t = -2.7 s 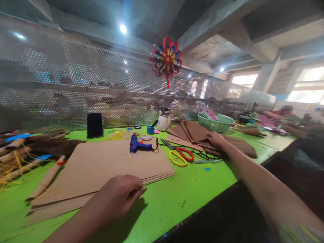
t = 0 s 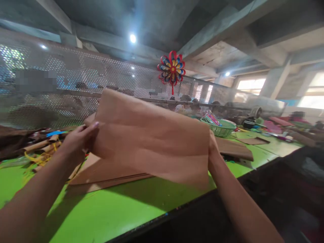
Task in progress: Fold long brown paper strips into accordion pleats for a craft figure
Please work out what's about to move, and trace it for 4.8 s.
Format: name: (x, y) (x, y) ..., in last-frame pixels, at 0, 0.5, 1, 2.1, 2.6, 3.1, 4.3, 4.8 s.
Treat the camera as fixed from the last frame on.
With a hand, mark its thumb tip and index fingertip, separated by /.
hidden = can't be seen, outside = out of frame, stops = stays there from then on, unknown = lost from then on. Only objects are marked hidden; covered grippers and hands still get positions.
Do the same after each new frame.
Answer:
folded brown paper sheet: (152, 140) (138, 165) (129, 183) (140, 164) (139, 174) (136, 184) (136, 162) (138, 143)
right hand: (199, 127)/(193, 124) (181, 141)/(180, 143) (176, 204)/(164, 184) (182, 156)/(178, 155) (183, 159)/(182, 149) (182, 169)/(183, 164) (178, 145)/(179, 145) (185, 147)/(185, 138)

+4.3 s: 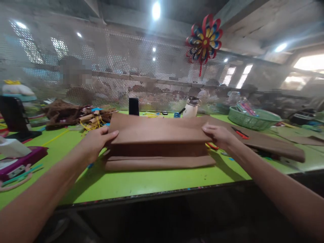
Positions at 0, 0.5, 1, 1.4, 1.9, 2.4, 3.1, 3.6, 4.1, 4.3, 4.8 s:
folded brown paper sheet: (159, 138) (160, 122) (163, 145) (163, 147) (165, 150) (164, 146) (163, 143) (164, 146) (167, 148) (166, 149) (165, 150)
right hand: (203, 128)/(203, 128) (211, 130)/(211, 122) unknown

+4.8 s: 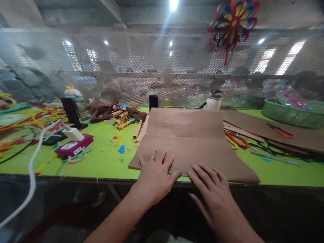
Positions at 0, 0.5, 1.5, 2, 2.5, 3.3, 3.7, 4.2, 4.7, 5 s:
folded brown paper sheet: (186, 142) (185, 139) (183, 136) stops
left hand: (180, 172)/(175, 156) (178, 170)/(174, 157) (174, 167)/(173, 157) (200, 165)/(201, 157) (201, 168)/(201, 155) (206, 173)/(201, 158) (199, 163)/(198, 156) (194, 161)/(192, 151) (197, 163)/(192, 151) unknown
right hand: (196, 193)/(188, 175) (196, 190)/(189, 173) (213, 147)/(209, 144) unknown

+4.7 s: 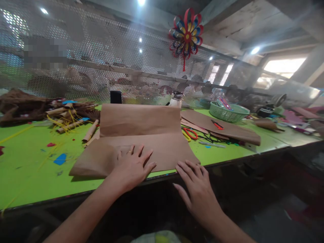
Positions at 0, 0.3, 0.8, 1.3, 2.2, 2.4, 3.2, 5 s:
right hand: (178, 184)/(176, 168) (190, 181)/(188, 166) (179, 177)/(179, 165) (196, 181)/(196, 166) (158, 162)/(152, 154) (157, 167)/(152, 154) (134, 170)/(129, 164) unknown

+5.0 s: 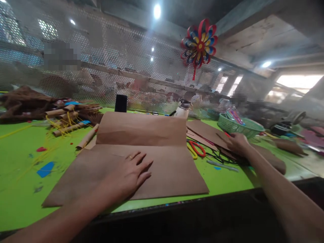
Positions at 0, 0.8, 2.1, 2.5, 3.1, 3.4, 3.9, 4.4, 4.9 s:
red and black utility knife: hidden (220, 169) (242, 203) (241, 202) (243, 211) (246, 220) (248, 225) (246, 227) (242, 231)

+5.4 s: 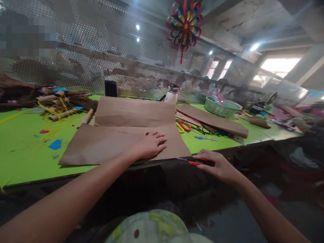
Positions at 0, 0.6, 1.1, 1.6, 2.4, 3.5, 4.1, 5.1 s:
folded brown paper sheet: (134, 130) (134, 130) (133, 130) (134, 133) (136, 134) (137, 136) stops
red and black utility knife: (194, 161) (184, 164) (176, 166) (183, 165) (178, 166) (163, 171) (144, 177) (138, 179)
left hand: (166, 146)/(168, 141) (166, 147)/(167, 141) (167, 147)/(168, 142) (167, 144)/(161, 144) (137, 151)/(142, 148) (137, 151)/(143, 148) (137, 152)/(142, 149) (109, 156)/(118, 151)
right hand: (200, 166)/(194, 159) (190, 170)/(184, 162) (181, 173)/(175, 164) (191, 171)/(184, 163) (183, 172)/(178, 164) (169, 177)/(163, 169) (150, 184)/(144, 175) (144, 186)/(139, 178)

